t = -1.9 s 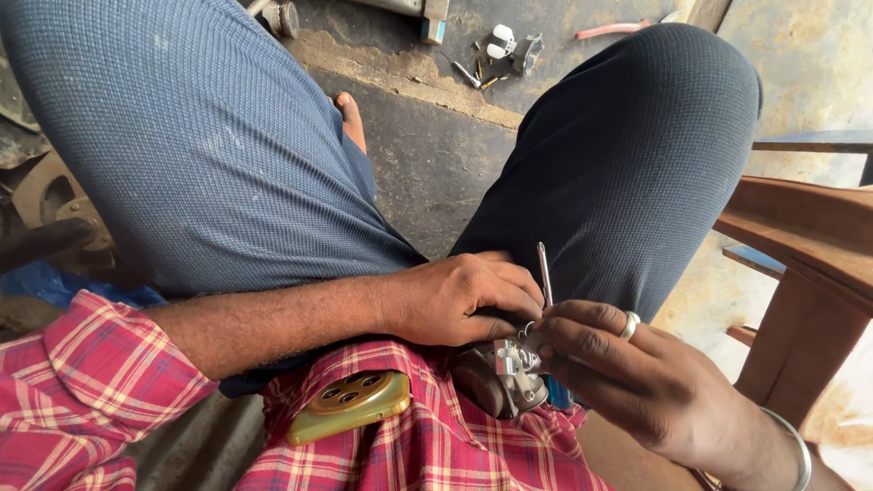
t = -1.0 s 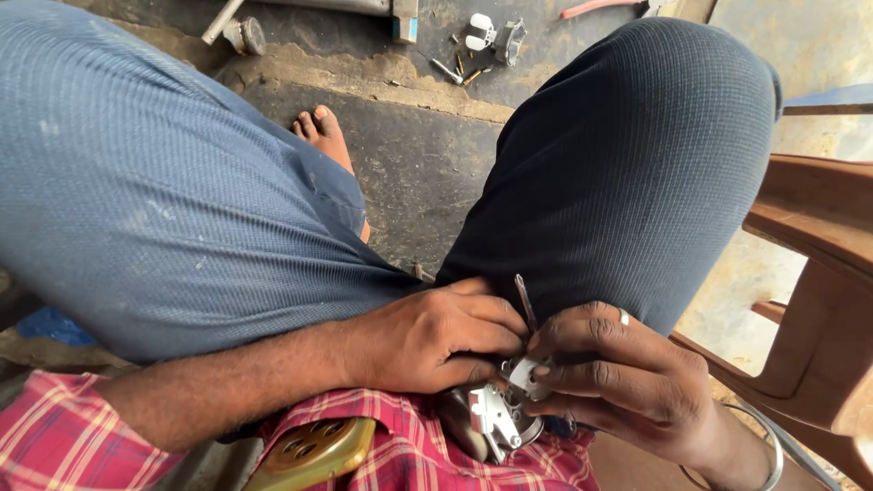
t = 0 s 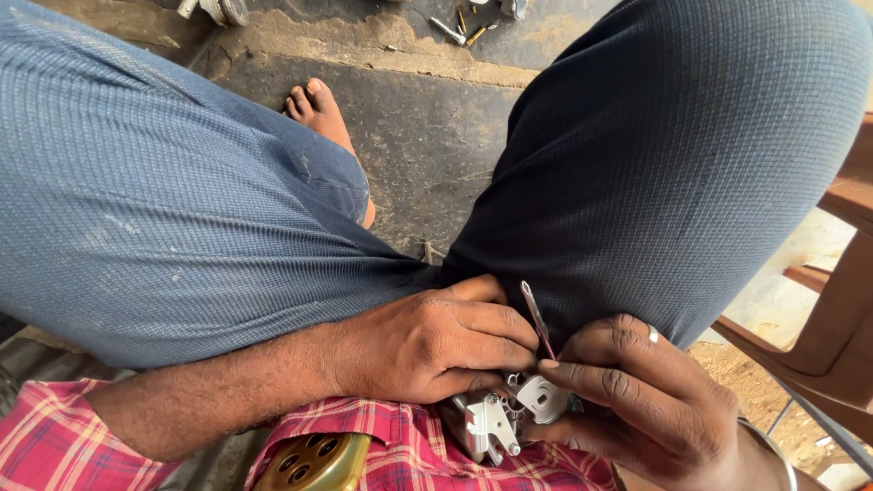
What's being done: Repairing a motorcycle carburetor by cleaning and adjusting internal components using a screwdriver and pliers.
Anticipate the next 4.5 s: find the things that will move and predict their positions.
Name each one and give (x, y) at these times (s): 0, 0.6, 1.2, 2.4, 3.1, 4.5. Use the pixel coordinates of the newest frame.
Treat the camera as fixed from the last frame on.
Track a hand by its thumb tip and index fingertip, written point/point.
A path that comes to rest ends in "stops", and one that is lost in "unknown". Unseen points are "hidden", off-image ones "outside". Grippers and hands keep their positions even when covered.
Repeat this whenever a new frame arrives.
silver metal carburetor: (502, 416) (505, 416) (497, 420) (492, 424) (496, 417) (481, 379)
teal-handled screwdriver: (551, 355) (556, 353) (547, 365) (549, 364) (544, 356) (511, 320)
left hand: (505, 399)/(531, 370) (500, 398)/(534, 372) (493, 394)/(526, 370) (497, 402)/(527, 377) (489, 396)/(519, 366) (502, 398)/(476, 317)
right hand: (531, 447)/(546, 366) (521, 438)/(548, 378) (507, 435)/(548, 383) (510, 436)/(557, 384) (513, 424)/(548, 373) (511, 367)/(508, 319)

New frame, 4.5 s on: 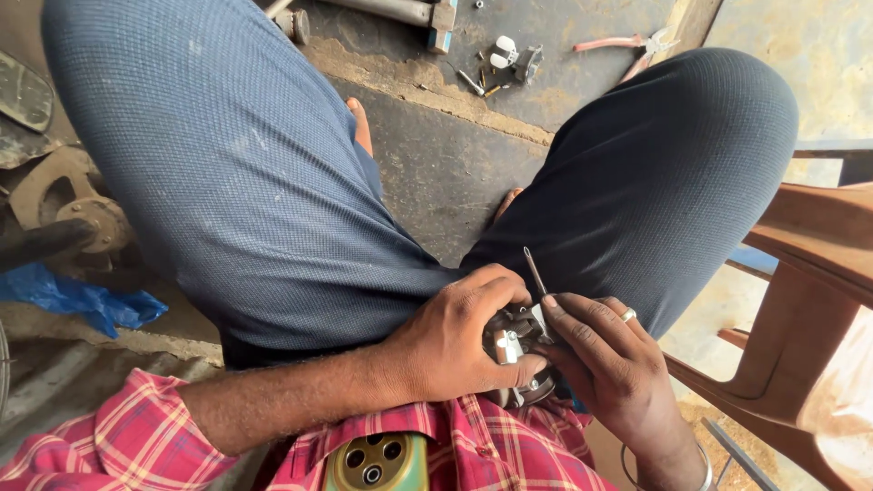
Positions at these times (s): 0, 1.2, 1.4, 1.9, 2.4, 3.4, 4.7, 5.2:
silver metal carburetor: (518, 355) (529, 352) (531, 341) (501, 289) (460, 266) (491, 234) (467, 314) (466, 329)
teal-handled screwdriver: (548, 307) (536, 278) (524, 253) (588, 291) (601, 161) (589, 244) (545, 270) (532, 314)
left hand: (539, 369)/(520, 300) (524, 420)/(548, 314) (531, 401)/(548, 301) (495, 272)/(511, 243) (417, 196)/(491, 183) (471, 320)/(463, 170) (468, 223)/(503, 283) (486, 247)/(502, 299)
right hand: (542, 350)/(549, 304) (552, 353)/(575, 311) (569, 356)/(595, 314) (627, 358)/(612, 326) (537, 180)/(510, 190) (485, 298)/(544, 208) (502, 279)/(503, 249) (503, 318)/(510, 279)

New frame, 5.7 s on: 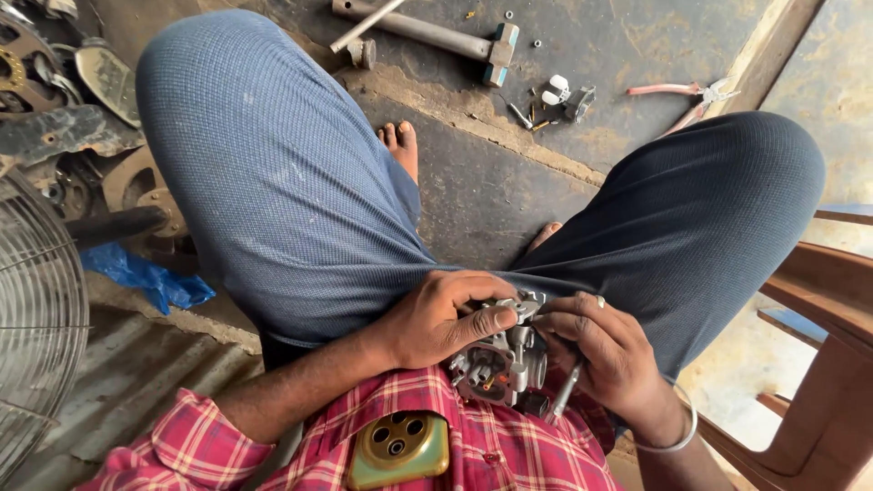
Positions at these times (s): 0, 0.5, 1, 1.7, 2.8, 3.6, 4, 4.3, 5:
silver metal carburetor: (499, 357) (511, 352) (513, 359) (517, 366) (527, 321) (448, 289) (445, 284) (444, 280) (458, 284)
teal-handled screwdriver: (569, 385) (572, 412) (560, 411) (551, 341) (673, 386) (601, 226) (619, 205) stops
left hand: (511, 314)/(516, 305) (521, 338)/(531, 306) (526, 339)/(538, 313) (533, 335)/(533, 315) (530, 291)/(534, 275) (439, 257)/(455, 248) (433, 255)/(450, 246) (431, 252)/(447, 243) (444, 256)/(458, 245)
right hand: (538, 344)/(545, 320) (542, 363)/(540, 332) (532, 377)/(531, 336) (541, 361)/(548, 321) (692, 382)/(682, 357) (585, 235)/(598, 231) (564, 133)/(564, 123) (549, 131)/(553, 131) (534, 112)/(535, 114)

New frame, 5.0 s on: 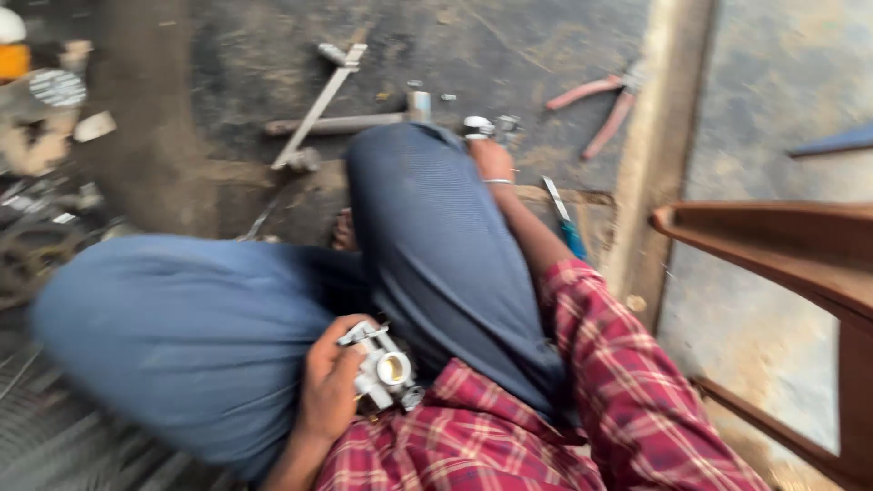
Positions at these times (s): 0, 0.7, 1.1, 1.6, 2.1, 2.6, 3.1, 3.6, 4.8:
silver metal carburetor: (382, 368) (388, 395) (381, 389) (384, 384) (383, 373) (387, 363) (398, 359) (386, 369) (373, 378)
small brass screw with spring: hidden (555, 254) (402, 377) (383, 378) (371, 383) (369, 384) hidden hidden hidden
left hand: (360, 346)/(374, 330) (375, 376)/(388, 346) (376, 381)/(383, 353) (376, 376)/(384, 350) (385, 375)/(387, 348) (392, 378)/(387, 340) (395, 379)/(393, 345) (373, 387)/(397, 346) (369, 400)/(365, 348)
right hand: (471, 145)/(475, 146) (610, 227)/(609, 217) (428, 388)/(425, 371) (410, 375)/(411, 364) (397, 379)/(400, 372) (399, 376)/(403, 371) (398, 378)/(401, 375) (392, 390)/(393, 384) (390, 388)/(391, 387)

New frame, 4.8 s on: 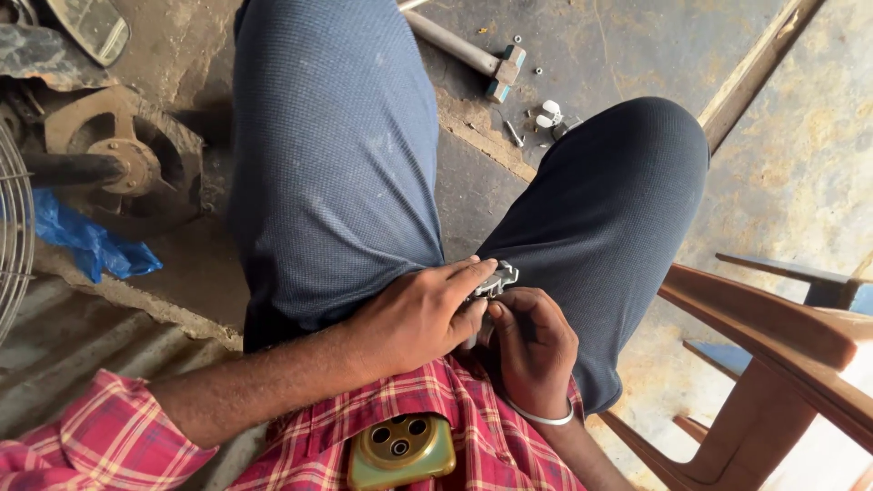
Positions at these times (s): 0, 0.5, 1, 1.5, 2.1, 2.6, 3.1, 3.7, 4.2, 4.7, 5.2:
silver metal carburetor: (491, 289) (490, 281) (490, 277) (487, 284) (486, 292) (490, 305) (491, 310) (492, 315) (495, 320) stops
left hand: (484, 306)/(487, 261) (475, 310)/(467, 262) (473, 304)/(457, 289) (470, 303)/(461, 286) (476, 298)/(472, 271) (481, 300)/(481, 266) (488, 292)/(490, 268) (501, 288)/(499, 275) (502, 303)/(493, 291) (498, 299)/(499, 291) (504, 299)/(501, 287)
right hand: (495, 305)/(501, 303) (485, 304)/(493, 301) (481, 304)/(485, 296) (479, 312)/(491, 302) (484, 304)/(495, 299) (520, 297)/(530, 288) (527, 293)/(522, 275) (535, 302)/(516, 284) (529, 303)/(524, 292) (529, 302)/(527, 301) (528, 292)/(524, 280)

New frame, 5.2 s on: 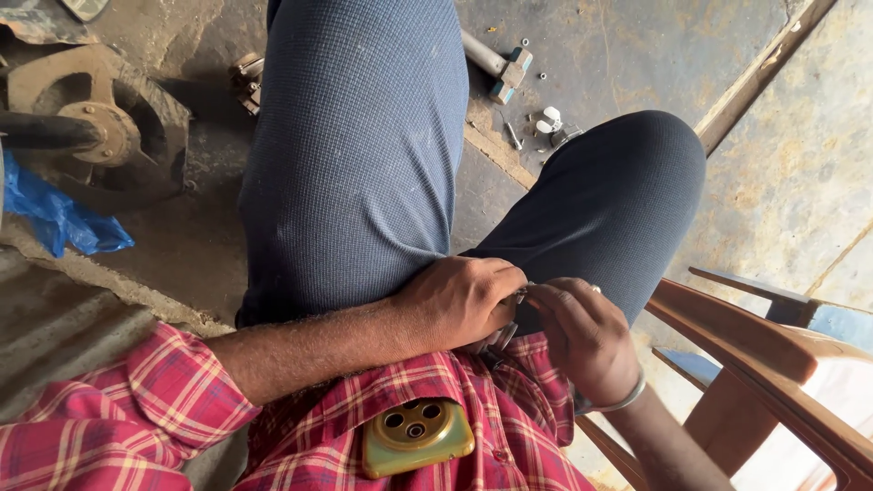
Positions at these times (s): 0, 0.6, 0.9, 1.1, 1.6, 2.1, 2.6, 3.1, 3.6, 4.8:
silver metal carburetor: (502, 325) (505, 315) (507, 321) (504, 320) (504, 318) (497, 307) (518, 290) (537, 299) (507, 295) (504, 296)
left hand: (511, 301)/(509, 289) (515, 308)/(517, 286) (518, 315)/(525, 292) (516, 311)/(526, 291) (517, 311)/(513, 299) (493, 360)/(528, 274) (504, 344)/(536, 230) (514, 383)/(585, 302) (518, 331)/(509, 243) (484, 284)/(509, 250)
right hand: (538, 296)/(537, 284) (546, 307)/(545, 296) (552, 310)/(544, 303) (548, 321)/(542, 302) (533, 321)/(537, 309) (578, 320)/(575, 309) (557, 303)/(550, 292) (548, 350)/(503, 284) (528, 347)/(487, 298) (531, 400)/(520, 286)

